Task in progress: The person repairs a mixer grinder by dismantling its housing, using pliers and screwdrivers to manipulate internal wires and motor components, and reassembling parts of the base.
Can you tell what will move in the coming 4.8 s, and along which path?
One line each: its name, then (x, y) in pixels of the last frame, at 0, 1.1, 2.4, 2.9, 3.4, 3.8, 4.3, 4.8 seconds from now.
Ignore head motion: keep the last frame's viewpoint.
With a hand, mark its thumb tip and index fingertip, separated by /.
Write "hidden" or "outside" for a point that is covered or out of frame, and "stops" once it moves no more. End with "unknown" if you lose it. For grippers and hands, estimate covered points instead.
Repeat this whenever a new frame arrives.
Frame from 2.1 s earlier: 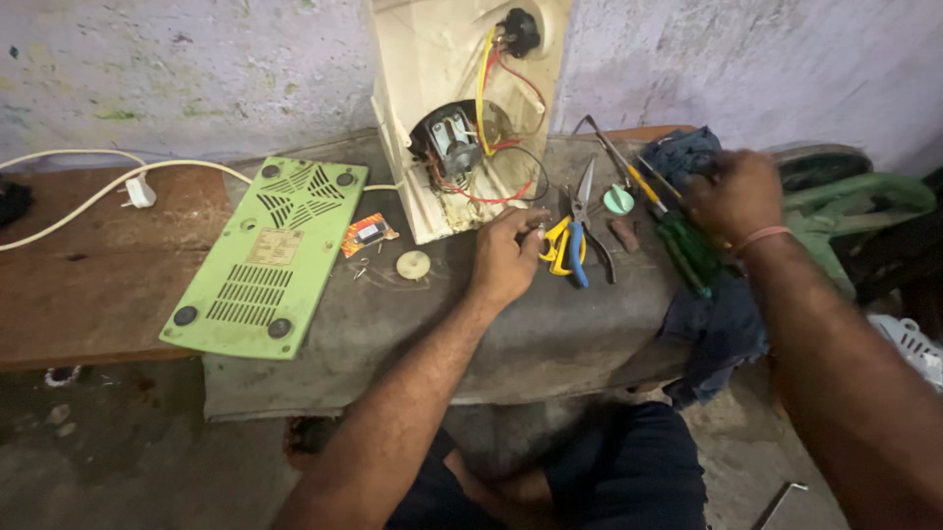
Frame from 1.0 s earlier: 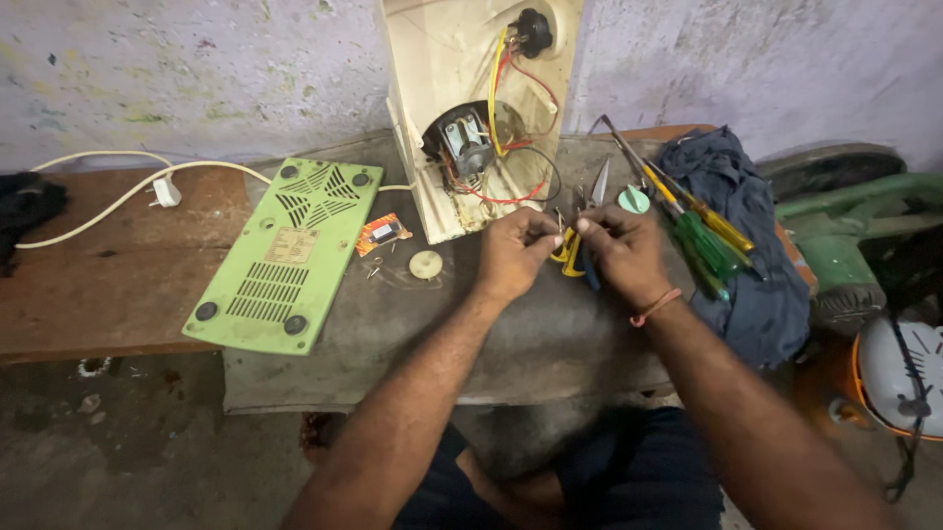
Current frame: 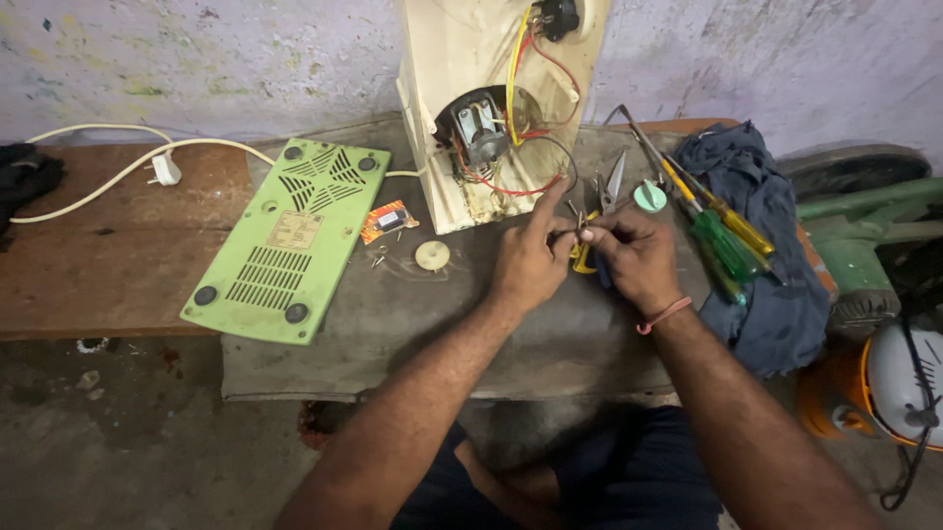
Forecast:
short yellow wire piece: (579, 224) (557, 214) (581, 225) (583, 226) (583, 226) (592, 224) hidden hidden
left hand: (571, 237)/(561, 176) (555, 219)/(548, 196) (573, 236)/(572, 213) (573, 238)/(569, 212) (574, 239)/(570, 212) (572, 242)/(579, 195) (589, 340)/(590, 310) (554, 335)/(555, 319)
right hand: (587, 234)/(589, 228) (581, 208)/(585, 200) (589, 239)/(591, 230) (596, 238)/(595, 230) (591, 243)/(592, 233) (584, 246)/(591, 235) (627, 215)/(631, 205) (628, 207)/(628, 201)

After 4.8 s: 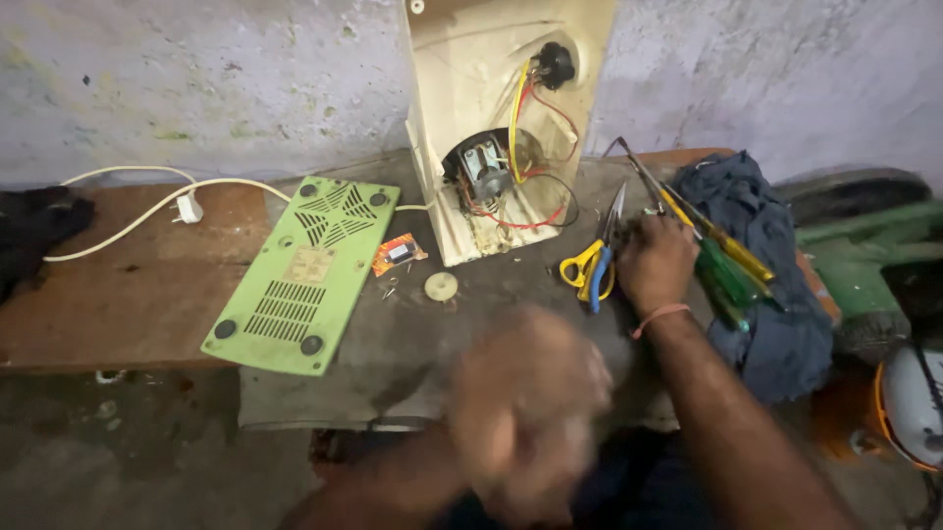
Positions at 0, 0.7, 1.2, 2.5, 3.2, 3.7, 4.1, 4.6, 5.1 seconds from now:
cream mixer grinder housing with motor: (504, 128) (521, 125) (587, 121) (609, 168) (598, 181) stops
left hand: (561, 363)/(562, 347) (468, 155)/(424, 111) (493, 116)/(504, 51) (514, 167)/(525, 132) (518, 207)/(512, 163) (559, 261)/(550, 239) (556, 244)/(560, 232) (537, 259)/(529, 235) (390, 259)/(347, 239)
right hand: (636, 235)/(636, 229) (613, 241)/(623, 225) (601, 251)/(610, 218) (619, 236)/(629, 244) (616, 245)/(625, 243) (622, 241)/(625, 241) (623, 242)/(629, 227) (609, 250)/(613, 244) (607, 260)/(608, 254)

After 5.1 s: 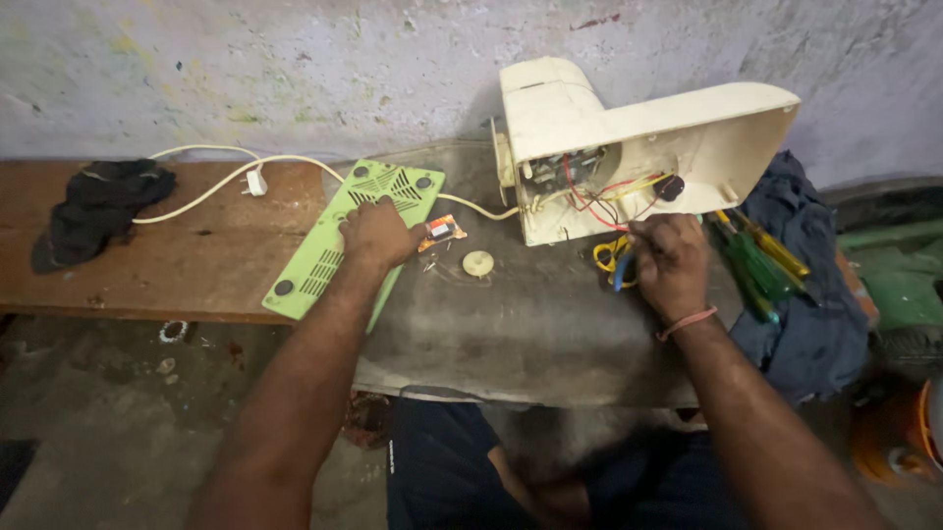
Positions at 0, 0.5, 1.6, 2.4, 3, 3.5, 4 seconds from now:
green vented base plate: (355, 240) (355, 240) (348, 225) stops
small black overload switch: (441, 230) (441, 230) (441, 230) (475, 212) (623, 227) (626, 225) (636, 228)
orange switch packet: (439, 233) (439, 233) (439, 233) (490, 209) (641, 220) (636, 204) (645, 221)
left hand: (423, 230)/(383, 210) (418, 248)/(400, 229) (429, 221)/(428, 212) (480, 223)/(475, 200) (622, 242)/(623, 208) (636, 240)/(626, 206) (630, 236)/(623, 217)

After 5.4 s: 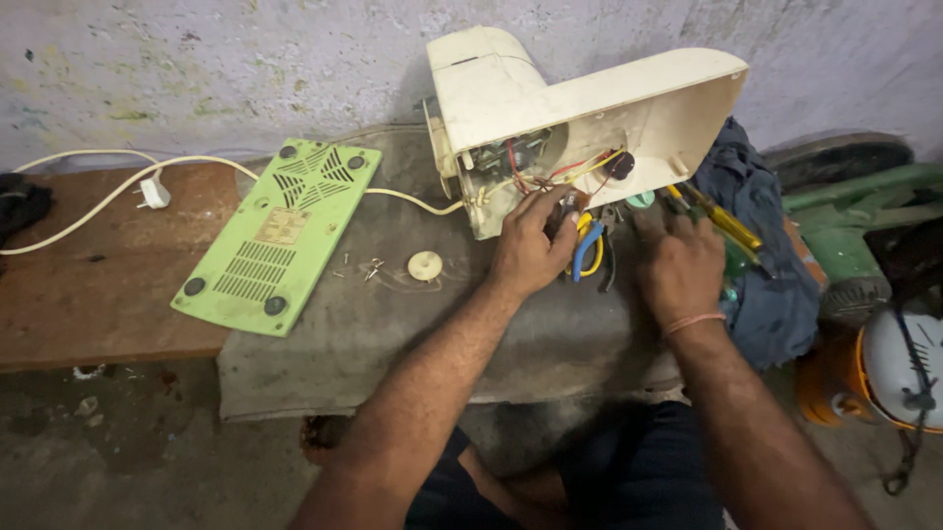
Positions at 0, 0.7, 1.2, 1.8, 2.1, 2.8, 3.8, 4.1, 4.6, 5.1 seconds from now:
small black overload switch: (561, 211) (585, 214) (583, 219) (578, 226) (577, 229) (578, 235) (620, 208) stops
orange switch packet: (575, 202) (597, 212) (596, 225) (595, 232) (593, 235) (583, 223) (592, 412) (550, 403) (539, 408) (527, 413)
left hand: (572, 215)/(569, 184) (572, 220)/(571, 200) (571, 222)/(571, 210) (566, 222)/(566, 224) (563, 227)/(563, 230) (565, 218)/(560, 217) (566, 417)/(575, 402) (532, 410)/(539, 398) (545, 382)/(551, 374) (360, 237)/(305, 197)
right hand: (651, 245)/(638, 218) (597, 210)/(598, 194) (582, 233)/(596, 210) (573, 237)/(594, 218) (570, 244)/(588, 212) (576, 253)/(595, 229) (633, 210)/(628, 200) (629, 214)/(622, 198) (628, 216)/(629, 210) (626, 218)/(630, 210)

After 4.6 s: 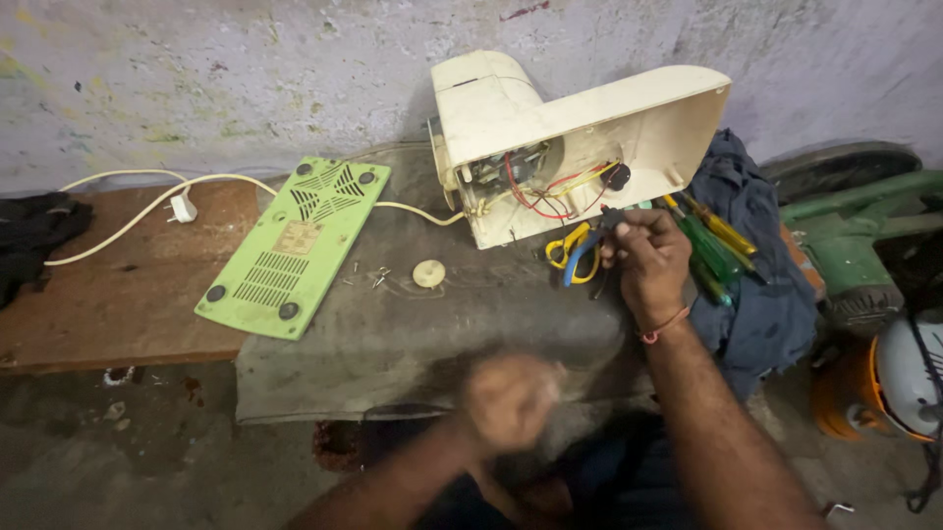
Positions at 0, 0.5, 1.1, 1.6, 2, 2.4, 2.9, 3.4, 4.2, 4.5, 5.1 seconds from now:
green vented base plate: (295, 246) (298, 240) (267, 132) (499, 167) (543, 146) (542, 156) (395, 210) (396, 240) (388, 246) (326, 187) (475, 173)
small black overload switch: (611, 219) (614, 219) (608, 223) (608, 223) (610, 223) (607, 231) (604, 240) (603, 242) (602, 245) (600, 245) (573, 194)
left hand: (544, 388)/(549, 381) (367, 248)/(317, 210) (264, 166)/(244, 159) (421, 197)/(432, 160) (483, 157)/(485, 119) (479, 155)/(475, 115) (330, 204)/(349, 202) (338, 232)/(344, 231) (333, 237)/(339, 226) (282, 215)/(273, 196) (420, 254)/(397, 217)
right hand: (626, 226)/(626, 221) (624, 228)/(628, 220) (618, 232)/(622, 220) (617, 230)/(620, 223) (619, 228)/(623, 219) (617, 226)/(610, 207) (613, 247)/(609, 223) (611, 252)/(608, 228) (609, 256)/(605, 233) (609, 258)/(608, 231) (577, 213)/(585, 190)

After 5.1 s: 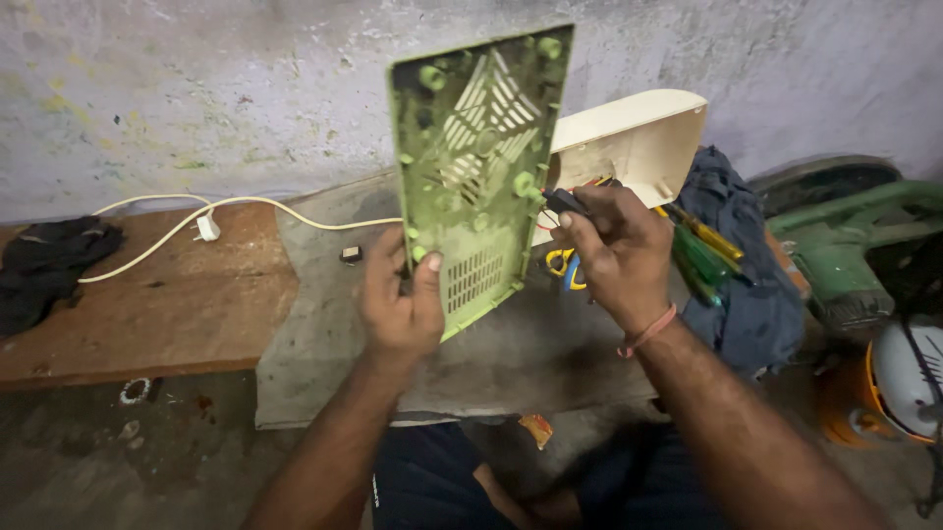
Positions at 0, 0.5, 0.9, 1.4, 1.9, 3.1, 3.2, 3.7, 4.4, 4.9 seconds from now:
green vented base plate: (477, 184) (581, 193) (614, 302) (715, 365) (779, 306) (667, 242) (661, 243) (603, 210) (568, 217) (565, 212)
small black overload switch: (564, 203) hidden hidden hidden hidden hidden hidden (618, 220) (589, 218) (584, 213)
left hand: (430, 258)/(409, 226) (505, 298)/(502, 273) (570, 362)/(590, 343) (633, 417)/(679, 407) (597, 300)/(612, 262) (558, 223)/(570, 213) (557, 231)/(573, 211) (563, 226)/(585, 199) (550, 199)/(561, 184) (546, 193)/(555, 190)
right hand: (569, 219)/(576, 199) (581, 220)/(583, 204) (632, 285)/(637, 266) (787, 301)/(800, 273) (849, 315)/(861, 283) (720, 247)/(731, 215) (704, 243)/(705, 213) (600, 222)/(622, 198) (568, 215)/(590, 213) (572, 217)/(589, 207)

